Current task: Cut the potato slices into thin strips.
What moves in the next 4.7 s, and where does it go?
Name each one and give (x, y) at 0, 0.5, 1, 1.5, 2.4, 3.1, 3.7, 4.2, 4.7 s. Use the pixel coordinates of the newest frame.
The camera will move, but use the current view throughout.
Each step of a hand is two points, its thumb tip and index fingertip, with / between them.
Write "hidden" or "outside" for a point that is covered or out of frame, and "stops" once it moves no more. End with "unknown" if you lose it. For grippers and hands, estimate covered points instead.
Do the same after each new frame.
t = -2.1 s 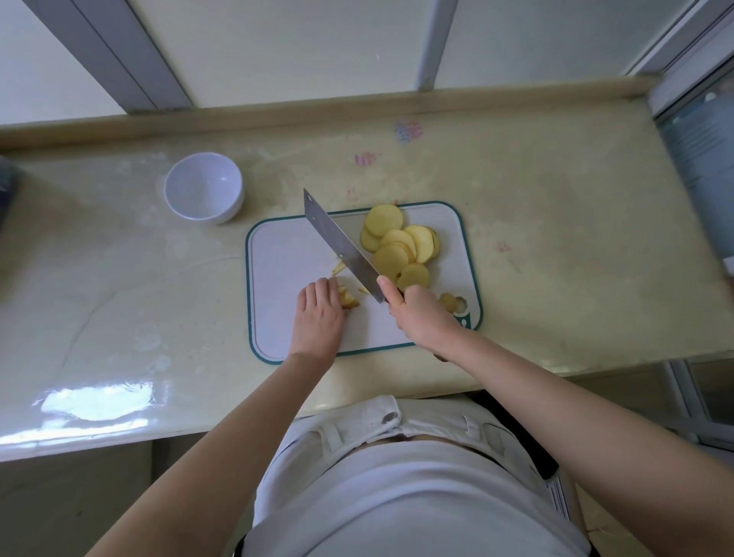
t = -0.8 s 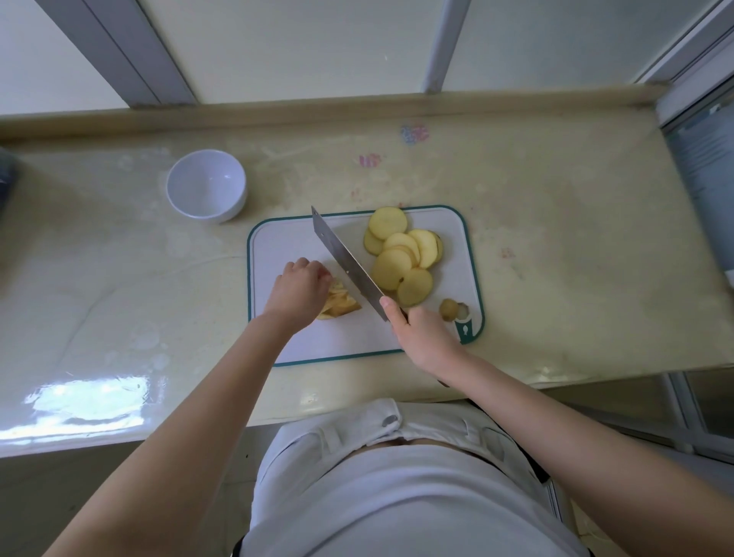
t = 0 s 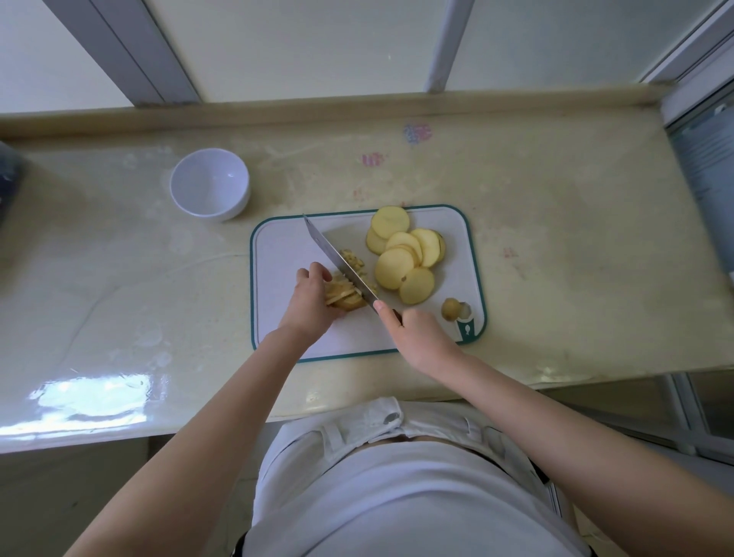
left hand: (341, 309)/(327, 278) (345, 301)/(328, 261) (352, 310)/(324, 302) (355, 294)/(330, 276) (356, 297)/(334, 275) (354, 305)/(331, 292) (353, 297)/(329, 283) (348, 301)/(329, 294) (348, 295)/(331, 278)
right hand: (375, 301)/(405, 340) (382, 298)/(408, 339) (382, 295)/(403, 339) (382, 300)/(410, 344) (380, 294)/(408, 334) (381, 295)/(407, 334) (388, 291)/(413, 332) (386, 299)/(416, 342) (385, 297)/(407, 342)

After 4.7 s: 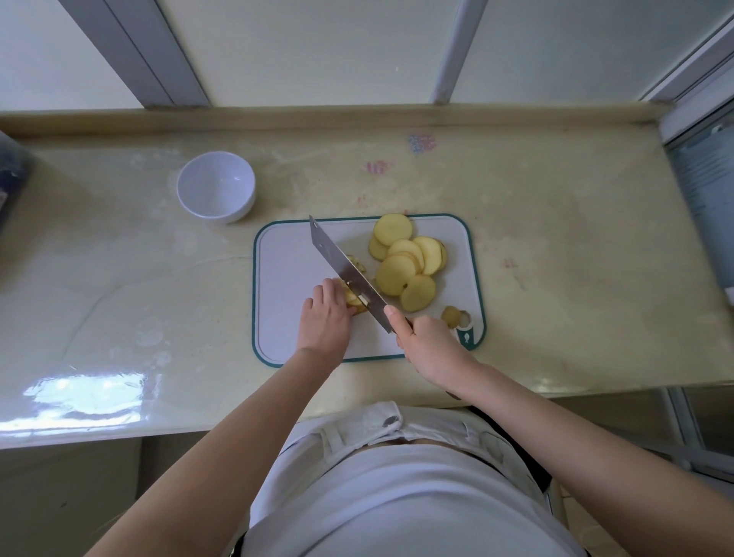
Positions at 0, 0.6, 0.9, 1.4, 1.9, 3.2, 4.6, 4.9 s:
cleaver with brown wooden handle: (364, 288) (355, 285) (358, 282) (351, 280) (363, 276) (356, 284) (356, 278) (360, 271)
left hand: (349, 300)/(333, 282) (350, 303)/(337, 285) (347, 310)/(336, 292) (350, 300)/(337, 281) (349, 303)/(331, 278) (337, 292)/(334, 295) (344, 300)/(340, 291) (341, 304)/(329, 284)
right hand: (387, 303)/(407, 348) (378, 302)/(405, 345) (379, 299)/(406, 342) (373, 303)/(398, 346) (386, 294)/(411, 337) (380, 298)/(405, 342) (382, 292)/(408, 330) (385, 295)/(408, 337)

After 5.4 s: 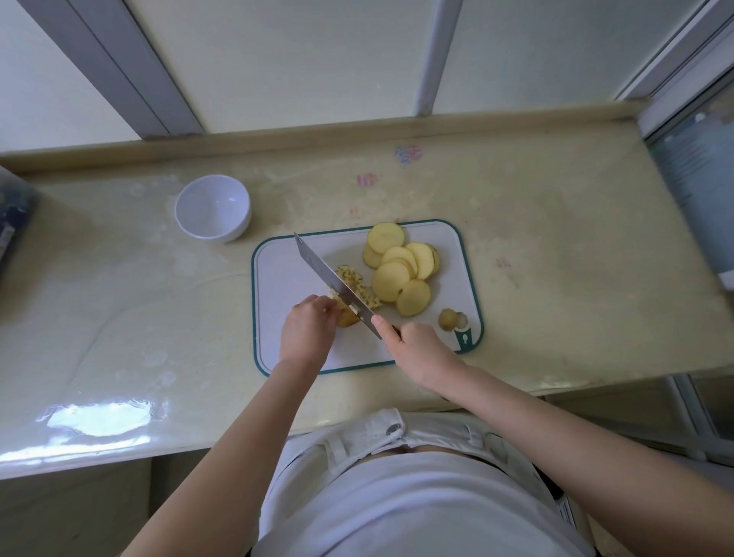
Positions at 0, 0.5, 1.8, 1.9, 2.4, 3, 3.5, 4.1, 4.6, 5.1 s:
cleaver with brown wooden handle: (347, 295) (345, 295) (336, 292) (335, 293) (340, 289) (343, 272) (342, 288) (341, 296) (335, 294) (331, 295)
right hand: (373, 315)/(397, 358) (369, 311)/(398, 352) (360, 314)/(387, 349) (360, 314)/(391, 352) (365, 306)/(392, 345) (364, 293)/(387, 336) (366, 304)/(395, 346) (365, 310)/(395, 349) (360, 312)/(386, 346) (357, 318)/(378, 346)

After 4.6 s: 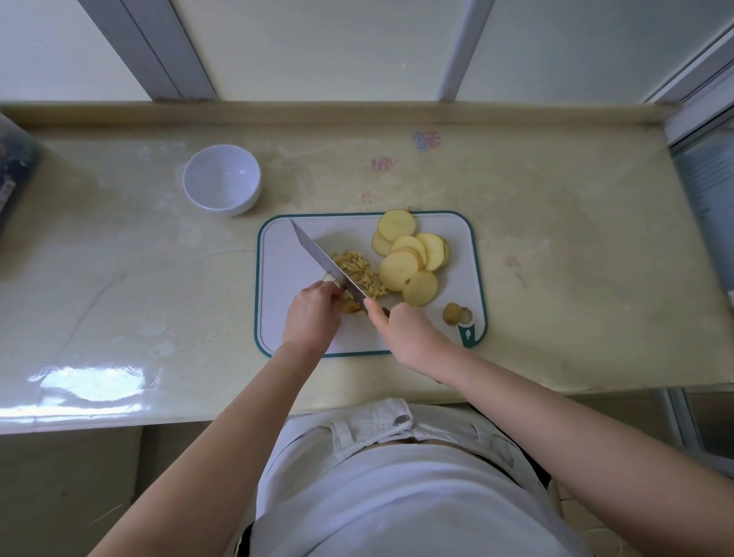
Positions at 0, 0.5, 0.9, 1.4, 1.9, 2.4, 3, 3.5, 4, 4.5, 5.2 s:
cleaver with brown wooden handle: (342, 278) (338, 278) (342, 276) (367, 235) (379, 242) (363, 256) (356, 265) (344, 280) (347, 274) (342, 282) (334, 284)
left hand: (333, 296)/(337, 294) (333, 297)/(340, 296) (335, 298)/(339, 297) (352, 308)/(345, 296) (370, 308)/(358, 304) (333, 294)/(328, 289) (332, 298)/(333, 292) (335, 298)/(334, 298) (338, 302)/(337, 303) stops
right hand: (366, 299)/(390, 335) (362, 304)/(381, 334) (368, 297)/(394, 335) (393, 261)/(410, 305) (402, 266)/(419, 312) (389, 283)/(404, 324) (379, 290)/(397, 333) (369, 299)/(396, 341) (371, 293)/(397, 337) (366, 303)/(393, 344) (358, 313)/(387, 350)

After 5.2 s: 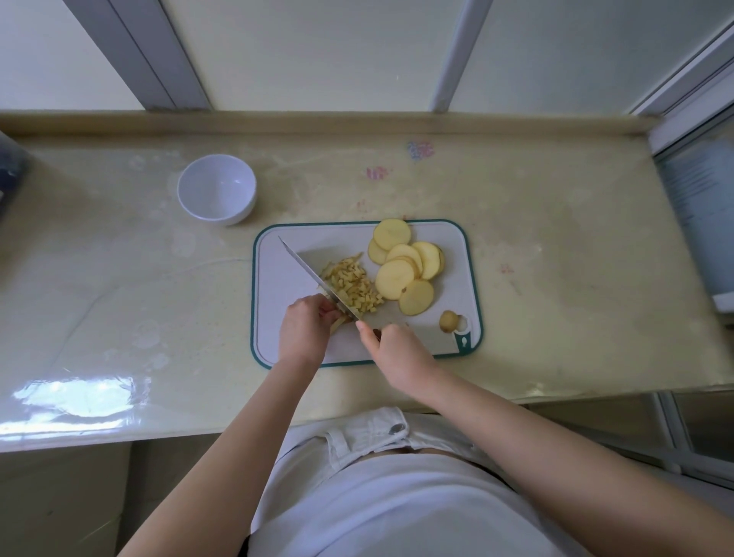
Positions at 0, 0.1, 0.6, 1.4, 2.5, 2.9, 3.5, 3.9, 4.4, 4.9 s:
cleaver with brown wooden handle: (331, 294) (334, 293) (340, 276) (332, 294) (325, 292) (335, 278) (326, 299) (320, 299) (325, 291) (323, 297)
left hand: (335, 311)/(335, 311) (336, 310)/(335, 312) (332, 311)/(327, 307) (331, 321)/(325, 310) (327, 321)/(325, 313) (326, 321)/(326, 308) (325, 322)/(317, 321) (323, 322)/(319, 324) (324, 327)/(321, 324) (305, 322)/(299, 307)
right hand: (356, 322)/(385, 360) (360, 319)/(387, 357) (365, 299)/(383, 338) (361, 316)/(388, 354) (351, 316)/(380, 352) (364, 299)/(391, 337) (354, 321)/(386, 358) (347, 323)/(376, 359) (352, 309)/(376, 345) (350, 320)/(375, 359)

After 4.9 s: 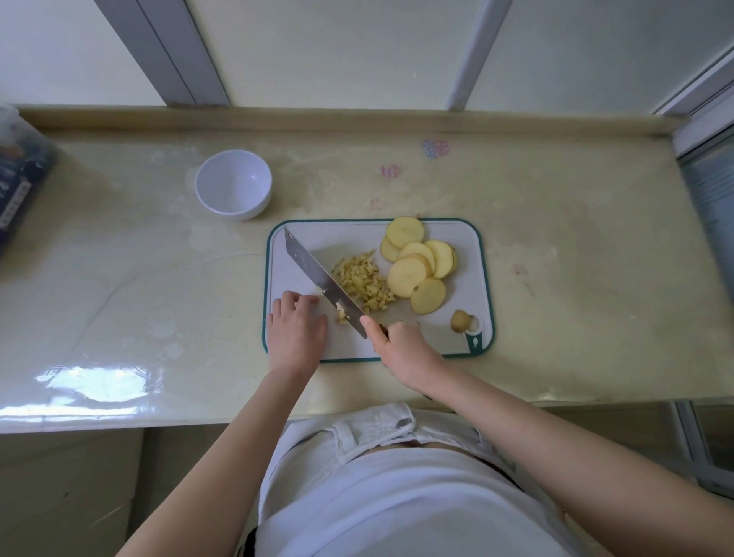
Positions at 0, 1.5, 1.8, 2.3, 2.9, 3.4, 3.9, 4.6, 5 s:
cleaver with brown wooden handle: (335, 293) (392, 267) (396, 269) (385, 256) (351, 294) (372, 316) (373, 329) (424, 320) (446, 296)
left hand: (316, 317)/(310, 302) (367, 289)/(358, 252) (361, 290)/(353, 258) (326, 271)/(338, 251) (419, 324)/(431, 289) (390, 324)/(396, 288) (421, 341)/(430, 300) (368, 294)/(364, 261) (338, 225)/(351, 215)
right hand: (361, 316)/(385, 356) (416, 282)/(417, 325) (422, 281)/(427, 325) (413, 284)/(440, 327) (401, 327)/(429, 324) (401, 342)/(443, 338) (405, 346)/(450, 347) (450, 345)/(491, 350) (471, 344)/(520, 357)

